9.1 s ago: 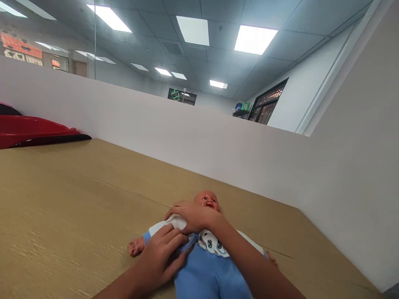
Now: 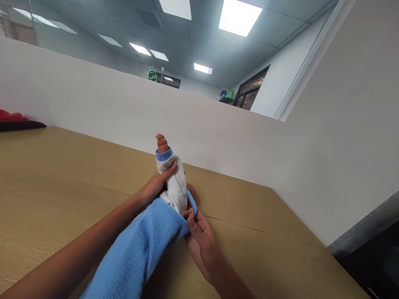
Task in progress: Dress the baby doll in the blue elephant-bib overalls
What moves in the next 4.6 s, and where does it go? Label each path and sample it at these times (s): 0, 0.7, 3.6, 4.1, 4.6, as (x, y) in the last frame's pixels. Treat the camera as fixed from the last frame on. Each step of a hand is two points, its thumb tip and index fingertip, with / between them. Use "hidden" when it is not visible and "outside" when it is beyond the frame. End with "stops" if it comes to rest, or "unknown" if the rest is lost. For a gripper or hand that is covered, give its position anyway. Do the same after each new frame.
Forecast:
baby doll in white shirt: (175, 191) (179, 193) hidden (168, 186) (173, 185)
blue elephant-bib overalls: (143, 245) (152, 250) (124, 242) (140, 248) (147, 249)
left hand: (181, 163)/(181, 170) (187, 172)/(190, 180) unknown
right hand: (191, 218)/(187, 219) (186, 229)/(185, 208) (165, 246)/(168, 252) (183, 226)/(183, 221) (180, 202)/(180, 209)

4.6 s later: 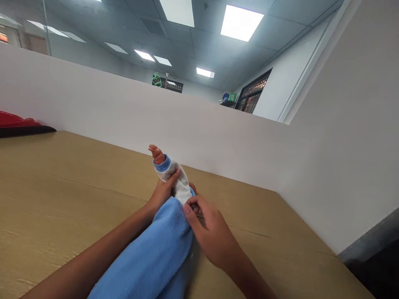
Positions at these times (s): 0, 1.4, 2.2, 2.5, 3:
baby doll in white shirt: (180, 189) (191, 192) (210, 217) (210, 219) (207, 225)
blue elephant-bib overalls: (156, 253) (169, 257) (198, 270) (203, 273) (214, 277)
left hand: (188, 171)/(180, 177) (200, 194)/(203, 190) (222, 240)/(219, 234) (228, 233)/(214, 214) (185, 255)/(186, 248)
right hand: (187, 207)/(187, 214) (204, 210)/(209, 188) (251, 216)/(237, 213) (266, 224)/(246, 215) (264, 223)/(240, 214)

